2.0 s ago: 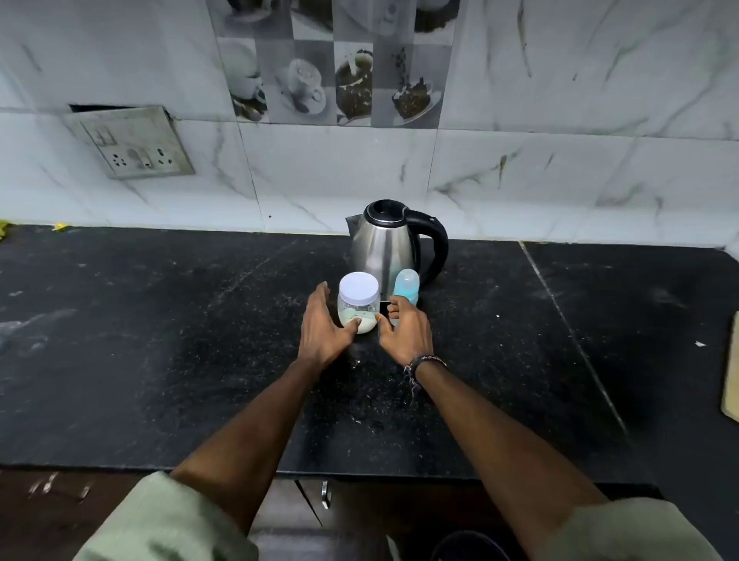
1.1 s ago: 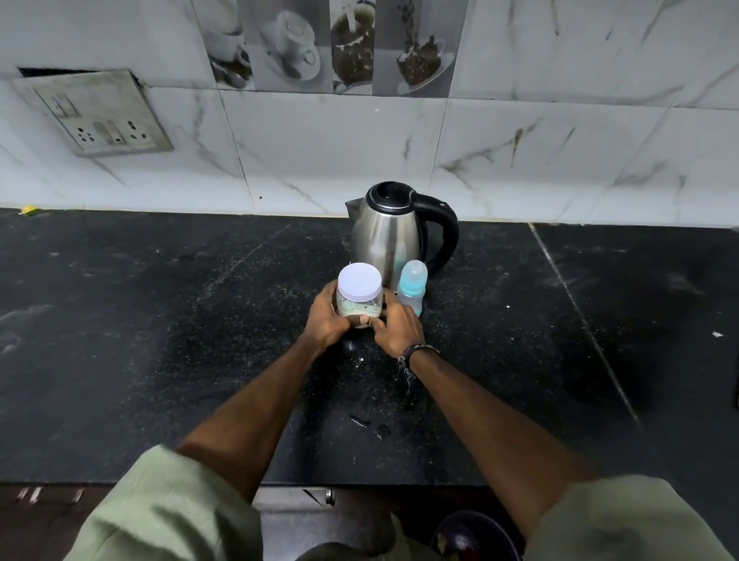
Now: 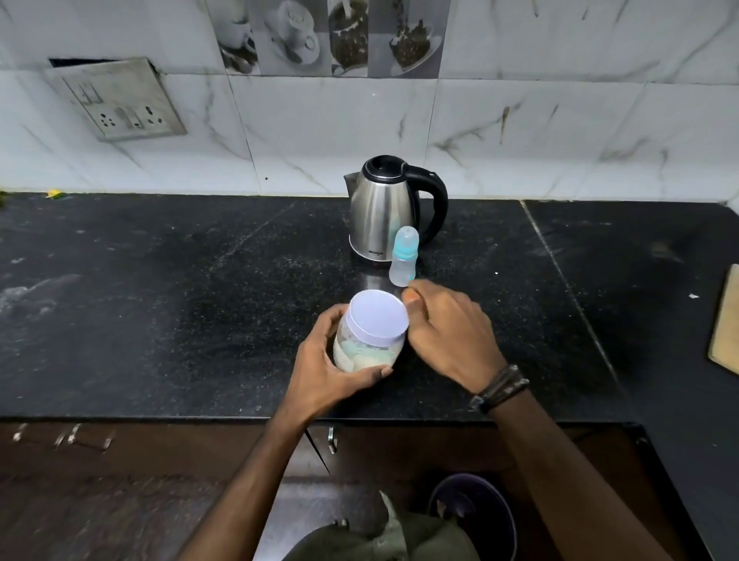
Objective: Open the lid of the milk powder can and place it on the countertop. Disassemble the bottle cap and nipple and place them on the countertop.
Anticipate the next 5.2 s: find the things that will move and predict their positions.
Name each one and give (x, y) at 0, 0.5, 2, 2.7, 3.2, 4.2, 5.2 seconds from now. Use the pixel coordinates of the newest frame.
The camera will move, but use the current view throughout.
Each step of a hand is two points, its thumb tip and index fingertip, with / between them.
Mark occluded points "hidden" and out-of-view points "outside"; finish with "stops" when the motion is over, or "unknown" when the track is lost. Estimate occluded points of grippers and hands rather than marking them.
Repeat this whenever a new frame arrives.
clear milk powder jar: (367, 348) (353, 364) (344, 351) (338, 349) (302, 330) (283, 325) (282, 325)
round lavender jar lid: (378, 316) (355, 319) (352, 314) (346, 308) (364, 305) (332, 330) (337, 331)
left hand: (387, 370)/(353, 308) (384, 384)/(355, 337) (367, 380)/(357, 321) (365, 373)/(341, 315) (330, 358)/(301, 305) (308, 348)/(277, 310) (353, 321)/(285, 282)
right hand: (410, 294)/(405, 296) (325, 326)/(375, 329) (336, 337)/(322, 302) (327, 334)/(313, 306) (358, 326)/(376, 313) (332, 353)/(340, 344) (369, 318)/(373, 321)

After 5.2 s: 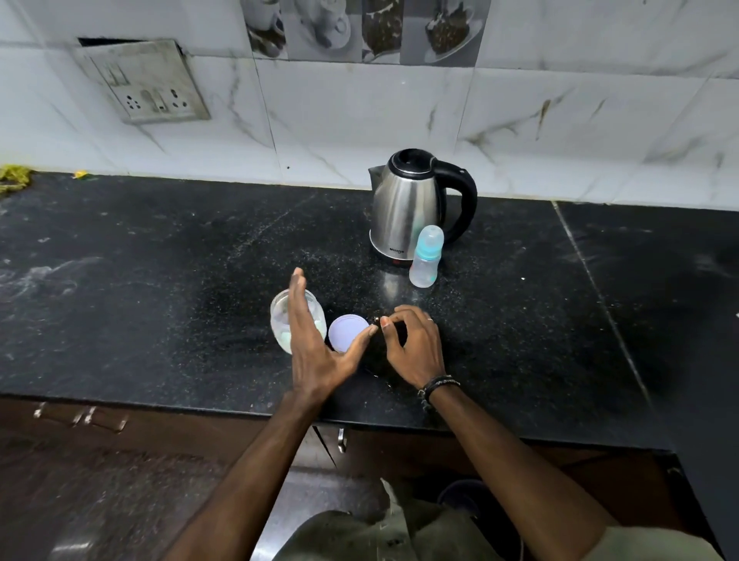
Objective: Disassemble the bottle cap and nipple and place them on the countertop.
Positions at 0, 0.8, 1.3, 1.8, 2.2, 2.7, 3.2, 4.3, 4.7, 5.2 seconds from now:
clear baby bottle: (424, 271) (422, 265) (413, 277) (416, 349) (402, 360) (397, 369) (395, 365) (398, 384) (399, 391) (390, 370)
clear dome bottle cap: (431, 237) (433, 234) (426, 244) (425, 282) (424, 326) (462, 299) (457, 320) (467, 321) stops
nipple with turquoise ring: (428, 251) (429, 247) (421, 260) (413, 304) (406, 346) (403, 348) (400, 343) (405, 342) (411, 352) (395, 338)
left hand: (371, 325)/(303, 279) (424, 278)/(412, 250) (429, 285)/(415, 255) (442, 345)/(416, 324) (424, 359)/(407, 351) (417, 372)/(404, 359) (413, 367)/(401, 353) (412, 356)/(393, 348) (420, 394)/(417, 375) (410, 371)/(405, 357)
right hand: (387, 320)/(391, 323) (422, 257)/(445, 226) (411, 268)/(429, 242) (396, 283)/(435, 307) (397, 316)/(423, 324) (444, 312)/(462, 282) (454, 337)/(449, 302) (374, 339)/(413, 345) (384, 352)/(412, 350) (388, 355)/(403, 294)

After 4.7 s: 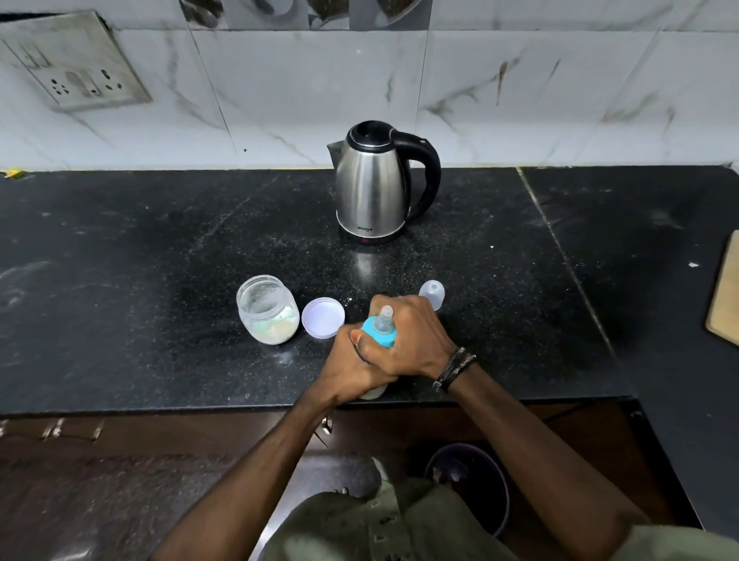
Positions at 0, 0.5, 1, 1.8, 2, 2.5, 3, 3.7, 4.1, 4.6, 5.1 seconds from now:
clear baby bottle: (373, 368) (362, 348) (365, 350) (359, 343) (358, 340) (356, 340) (357, 342) (379, 322) (380, 319) (370, 332) (370, 332)
nipple with turquoise ring: (380, 329) (363, 316) (366, 313) (366, 308) (375, 297) (441, 314) (444, 324) stops
left hand: (396, 369)/(392, 351) (384, 347)/(379, 334) (386, 342)/(388, 323) (383, 344)/(376, 327) (381, 349)/(372, 331) (378, 352)/(367, 342) (382, 350)/(369, 342) (395, 337)/(379, 307) (404, 338)/(379, 306) (381, 320)/(304, 265) (314, 323)/(221, 299)
right hand: (355, 332)/(383, 326) (359, 334)/(370, 271) (342, 339)/(378, 267) (356, 327)/(376, 276) (371, 318)/(386, 274) (428, 328)/(450, 298) (425, 337)/(458, 303) (436, 291)/(449, 283) (426, 297)/(439, 287) (413, 275)/(409, 268) (376, 270)/(370, 268)

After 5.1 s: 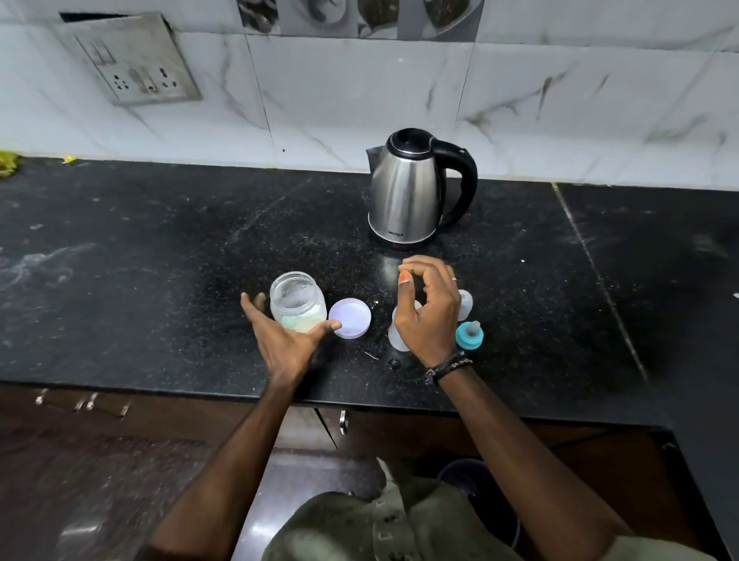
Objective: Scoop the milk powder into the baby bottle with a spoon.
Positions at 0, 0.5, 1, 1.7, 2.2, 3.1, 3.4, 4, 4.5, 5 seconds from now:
clear milk powder jar: (298, 304) (313, 304) (337, 307) (338, 293) (343, 291) (332, 288) (331, 290) (329, 296) (328, 301) (324, 307)
pale green measuring scoop: hidden hidden hidden hidden hidden (339, 295) (332, 300) (330, 295) (324, 304) (345, 290)
left hand: (342, 323)/(255, 292) (333, 323)/(286, 286) (352, 326)/(321, 283) (354, 311)/(326, 270) (360, 308)/(332, 270) (349, 309)/(304, 267) (353, 312)/(307, 271) (351, 316)/(306, 278) (353, 319)/(309, 282) (350, 322)/(305, 285)
right hand: (410, 275)/(404, 272) (354, 295)/(350, 292) (343, 316)/(346, 296) (360, 295)/(365, 305) (354, 312)/(360, 308) (344, 286)/(359, 290) (339, 293)/(353, 295) (346, 286)/(358, 291) (339, 293)/(350, 297) (366, 276)/(374, 287)

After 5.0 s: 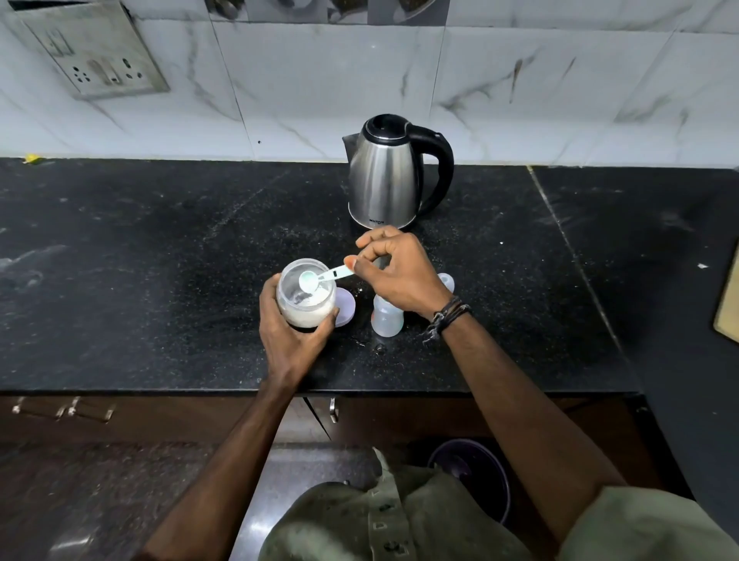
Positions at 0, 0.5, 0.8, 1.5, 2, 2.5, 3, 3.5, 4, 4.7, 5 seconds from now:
clear milk powder jar: (306, 295) (279, 305) stops
pale green measuring scoop: (327, 276) (367, 258) (373, 260) (407, 269) (406, 289) (399, 290) (392, 292) (388, 297) (392, 295) (378, 244) (308, 259)
left hand: (334, 309)/(287, 274) (309, 314)/(259, 293) (313, 313)/(233, 299) (409, 316)/(360, 279) (406, 317)/(390, 291) (404, 320)/(394, 304) (403, 320)/(392, 297) (402, 321)/(393, 301) (403, 321)/(391, 299) (412, 322)/(385, 293) (400, 323)/(378, 294)
right hand: (347, 261)/(355, 272) (396, 248)/(400, 264) (405, 252)/(404, 262) (438, 260)/(433, 271) (425, 276)/(432, 287) (388, 308)/(388, 299) (392, 287)/(402, 281) (392, 302)/(404, 305) (393, 294)/(405, 295) (403, 230)/(410, 245) (326, 239)/(341, 260)

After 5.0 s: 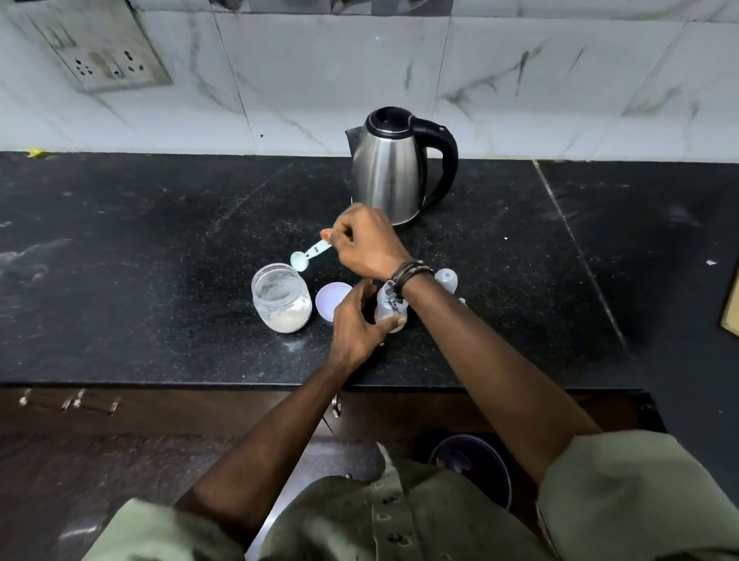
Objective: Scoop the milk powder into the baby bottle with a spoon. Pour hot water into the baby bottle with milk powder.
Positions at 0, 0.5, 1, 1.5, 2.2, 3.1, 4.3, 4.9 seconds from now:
clear baby bottle: (391, 309) (397, 291) (397, 290) (393, 305) (392, 305) (393, 303) (378, 296) (380, 301)
pale green measuring scoop: (311, 253) (288, 307) (291, 313) stops
steel electric kettle: (388, 167) (388, 167) (388, 167) (388, 167) (391, 168) (408, 183) (458, 207) (459, 208)
left hand: (402, 318)/(380, 290) (377, 319)/(367, 310) (395, 323)/(380, 319) (413, 320)/(382, 288) (405, 323)/(388, 291) (410, 314)/(392, 287) (384, 295)/(381, 279) (400, 310)/(391, 284)
right hand: (328, 234)/(343, 255) (290, 278)/(292, 262) (279, 239)/(297, 256) (396, 183)/(393, 194) (439, 120)/(438, 143) (469, 133)/(472, 155) (511, 98)/(509, 130) (509, 92)/(512, 126)

